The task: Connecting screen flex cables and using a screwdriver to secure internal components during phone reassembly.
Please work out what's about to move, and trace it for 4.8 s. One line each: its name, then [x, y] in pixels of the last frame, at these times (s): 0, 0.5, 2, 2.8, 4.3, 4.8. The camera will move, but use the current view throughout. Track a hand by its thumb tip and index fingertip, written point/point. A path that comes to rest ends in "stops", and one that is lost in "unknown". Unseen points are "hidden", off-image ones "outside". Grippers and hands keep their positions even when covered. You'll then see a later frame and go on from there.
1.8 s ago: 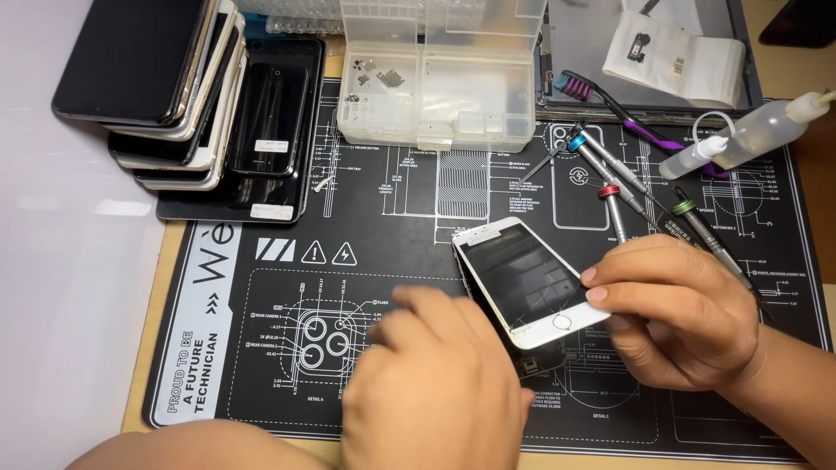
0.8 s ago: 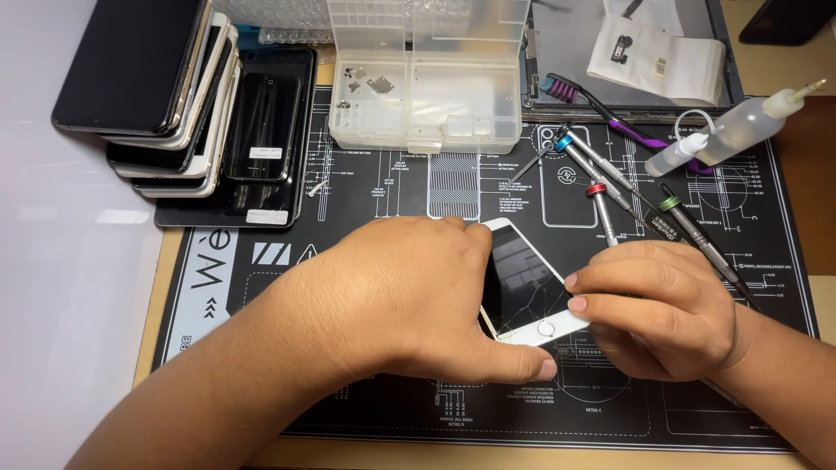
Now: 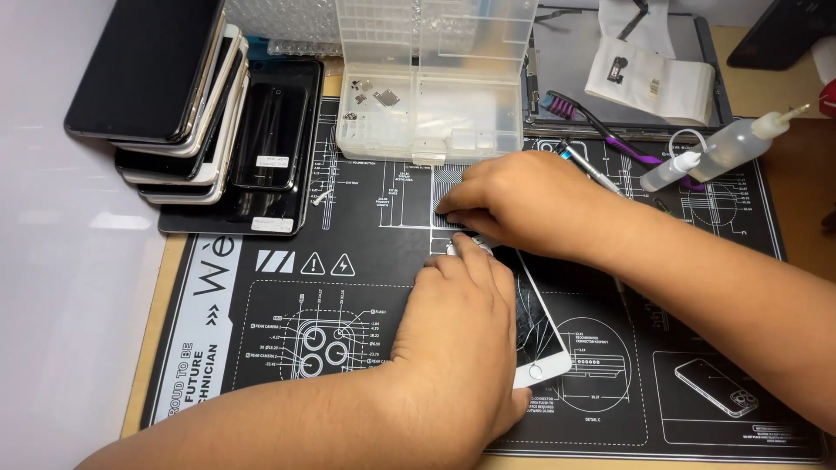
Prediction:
cracked white phone screen: [533, 316] [532, 318] [533, 306] [528, 284] [522, 274] [523, 274]
left hand: [528, 395]/[479, 255] [525, 393]/[476, 257] [549, 404]/[480, 283] [504, 391]/[486, 249] [494, 270]/[529, 241] [492, 272]/[529, 241]
right hand: [457, 221]/[446, 214] [468, 225]/[481, 213] [552, 227]/[549, 228] [572, 305]/[551, 269] [549, 336]/[532, 322] [559, 331]/[547, 316]

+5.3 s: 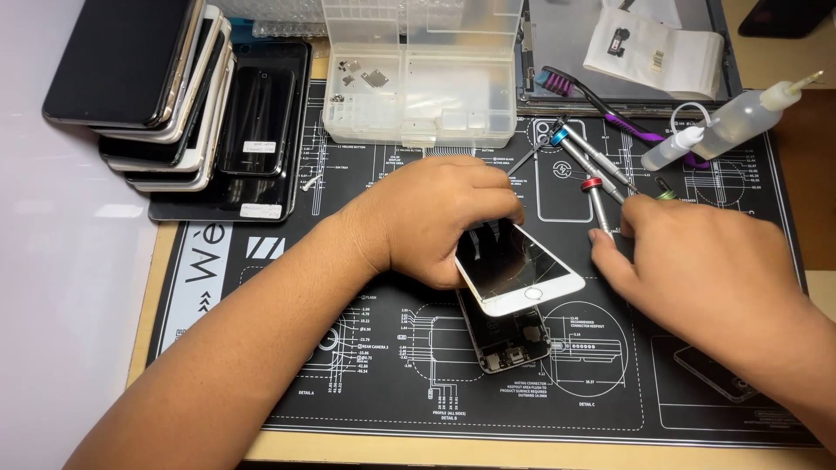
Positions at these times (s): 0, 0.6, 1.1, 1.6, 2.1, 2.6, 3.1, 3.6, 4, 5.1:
cracked white phone screen: [513, 265] [512, 253] [515, 260] [515, 261] [517, 260] [516, 257] [516, 255] [517, 256] [518, 256] [516, 238]
red-capped silver screwdriver: [601, 213] [623, 155] [630, 141] [610, 65] [546, 63] [605, 83] [580, 178] [579, 178] [580, 175] [577, 304]
left hand: [486, 259]/[512, 229] [496, 253]/[512, 224] [496, 261]/[513, 225] [500, 268]/[508, 226] [498, 273]/[506, 226] [497, 266]/[506, 226] [496, 266]/[505, 226] [495, 263]/[508, 225] [494, 266]/[506, 226] [493, 253]/[509, 227]
right hand: [602, 238]/[651, 248] [604, 173]/[613, 164] [600, 157]/[714, 73] [592, 86]/outside [549, 79]/outside [586, 91]/[689, 2] [563, 180]/[620, 111] [566, 175]/[619, 111] [567, 173]/[625, 107] [560, 309]/[661, 291]

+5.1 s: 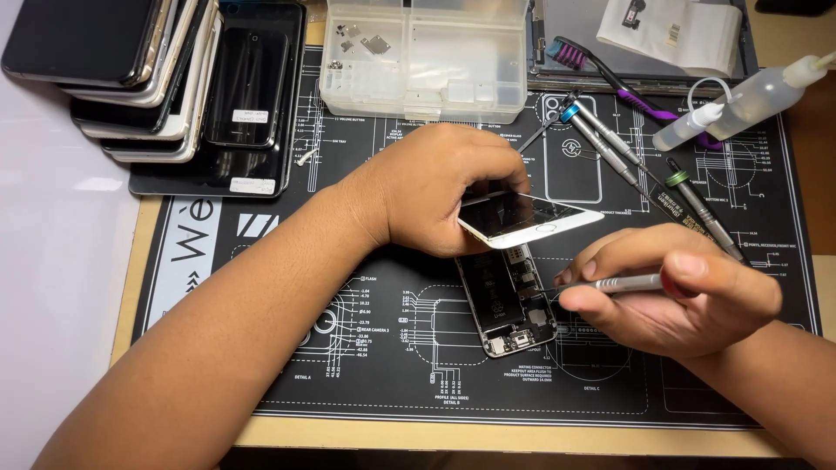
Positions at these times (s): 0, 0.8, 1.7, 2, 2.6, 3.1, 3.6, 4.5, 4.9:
red-capped silver screwdriver: [611, 285] [580, 290] [581, 288] [589, 273] [581, 263] [565, 248] [571, 245] [581, 318] [575, 324]
right hand: [572, 293]/[690, 273] [544, 301]/[614, 262] [542, 300]/[610, 262] [566, 296]/[618, 217] [564, 282]/[612, 188] [544, 272]/[571, 184] [554, 257]/[587, 168] [562, 307]/[530, 279] [555, 313]/[530, 289]

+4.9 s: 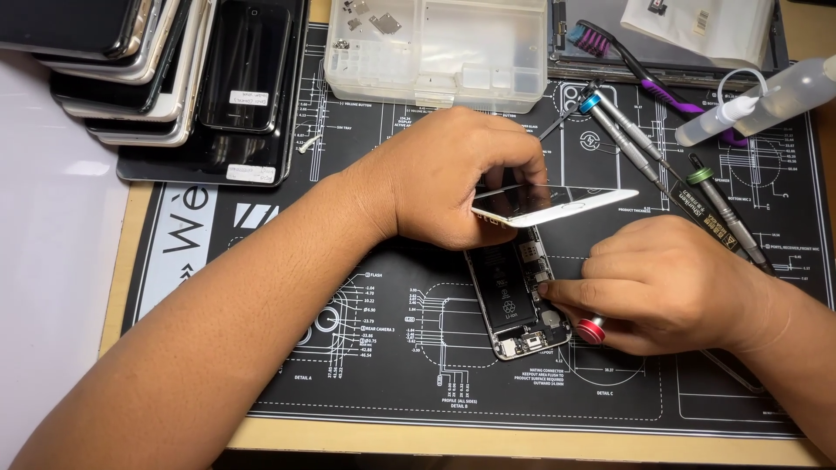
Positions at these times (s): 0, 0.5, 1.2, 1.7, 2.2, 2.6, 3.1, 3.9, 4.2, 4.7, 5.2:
red-capped silver screwdriver: [594, 329] [592, 332] [594, 331] [594, 321] [591, 315] [608, 320] [586, 337] [596, 302] [609, 253] [739, 207] [703, 266]
right hand: [573, 317]/[546, 290] [560, 319]/[543, 292] [566, 318]/[539, 287] [557, 307]/[546, 284] [556, 305]/[548, 285] [571, 303]/[551, 287] [565, 332]/[562, 327] [601, 311]/[591, 294] [607, 275]/[601, 267] [731, 205]/[716, 174] [647, 269]/[819, 258]

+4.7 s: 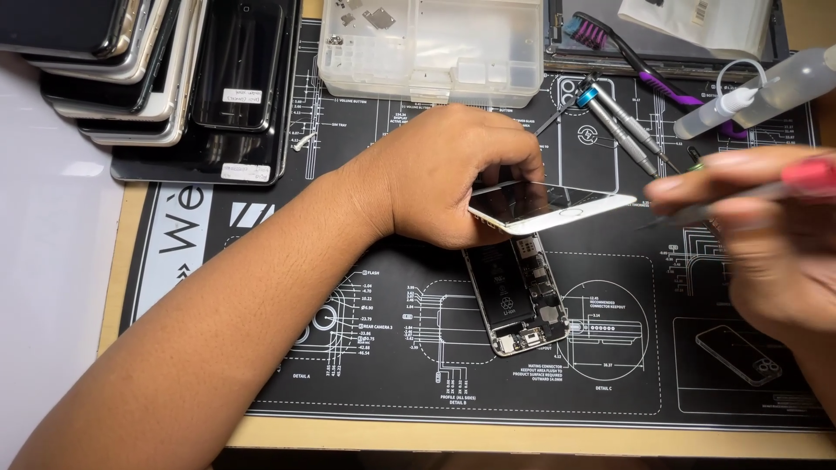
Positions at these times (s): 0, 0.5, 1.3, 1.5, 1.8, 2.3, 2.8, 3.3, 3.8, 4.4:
red-capped silver screwdriver: [738, 198] [701, 259] [681, 260] [653, 212] [646, 197] [653, 195] [616, 295] [609, 292] [603, 288] [589, 297]
right hand: [730, 197]/[715, 166] [646, 262]/[818, 250] [632, 273]/[757, 216] [624, 225]/[715, 149] [621, 216]/[705, 130] [626, 212]/[710, 130] [579, 304]/[701, 289] [577, 299]/[679, 268] [570, 301]/[678, 274] [560, 310]/[654, 288]

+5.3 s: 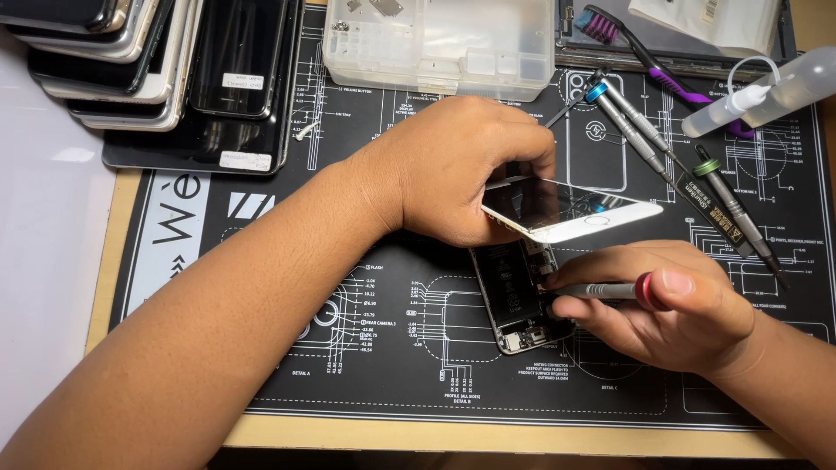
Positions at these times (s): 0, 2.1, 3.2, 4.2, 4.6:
red-capped silver screwdriver: [601, 291] [599, 277] [591, 297] [596, 294] [613, 312]
right hand: [564, 305]/[581, 287] [589, 297]/[566, 268] [563, 308]/[618, 277] [569, 304]/[624, 280] [587, 315]/[590, 290]

